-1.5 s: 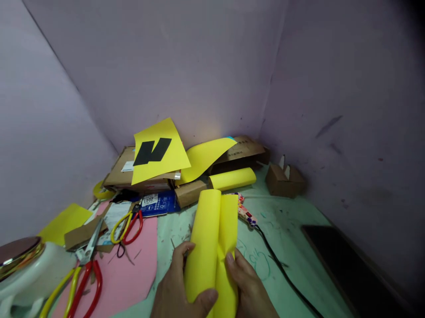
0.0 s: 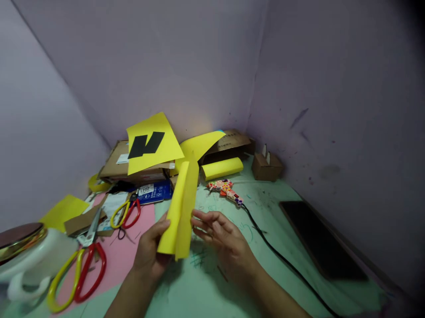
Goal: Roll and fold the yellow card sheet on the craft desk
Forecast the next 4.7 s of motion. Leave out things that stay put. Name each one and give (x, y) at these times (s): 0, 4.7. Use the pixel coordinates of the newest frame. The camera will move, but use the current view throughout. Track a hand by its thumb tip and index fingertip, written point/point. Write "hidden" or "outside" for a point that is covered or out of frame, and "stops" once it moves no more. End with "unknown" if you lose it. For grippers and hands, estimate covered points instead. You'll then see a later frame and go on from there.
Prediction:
yellow card sheet rolled around a cardboard tube: (179, 210) (194, 240)
left hand: (175, 220)/(179, 207) (221, 291)/(226, 264)
right hand: (214, 222)/(207, 222) (228, 240)/(241, 255)

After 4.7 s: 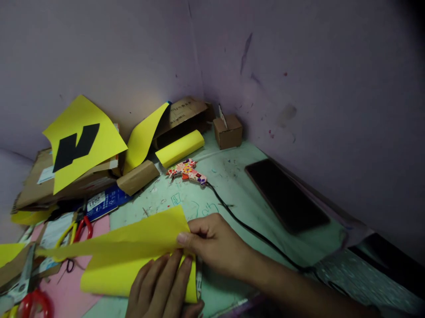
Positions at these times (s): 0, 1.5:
yellow card sheet rolled around a cardboard tube: (136, 258) (161, 221)
left hand: (189, 291)/(188, 263) (168, 267)/(184, 235)
right hand: (179, 241)/(192, 257) (197, 230)/(189, 230)

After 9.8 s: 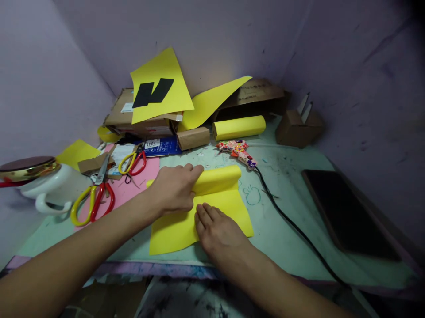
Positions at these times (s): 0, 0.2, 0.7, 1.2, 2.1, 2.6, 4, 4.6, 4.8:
left hand: (191, 192)/(198, 176) (190, 192)/(196, 179) (190, 188)/(196, 176) (189, 189)/(195, 176) (186, 196)/(199, 174) (179, 199)/(201, 169) (177, 203)/(203, 169) (175, 202)/(201, 172) (172, 203)/(200, 173)
right hand: (196, 228)/(193, 215) (197, 229)/(194, 217) (201, 229)/(195, 215) (204, 230)/(196, 216) (187, 232)/(176, 213) (189, 235)/(173, 218) (181, 236)/(174, 215) (182, 238)/(174, 220) (192, 239)/(182, 223)

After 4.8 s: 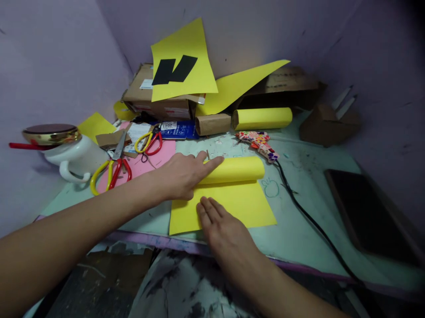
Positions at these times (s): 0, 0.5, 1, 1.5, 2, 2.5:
yellow card sheet rolled around a cardboard tube: (222, 189) (225, 190) (224, 189) (212, 197) (198, 200) (199, 197)
left hand: (189, 184)/(221, 158) (192, 188)/(222, 162) (196, 195)/(223, 163) (201, 197)/(217, 155) (165, 175)/(177, 149) (147, 175)/(161, 167)
right hand: (208, 221)/(197, 205) (218, 217)/(211, 203) (223, 217)/(212, 206) (219, 191)/(217, 190) (216, 184)/(209, 177) (206, 182)/(191, 173)

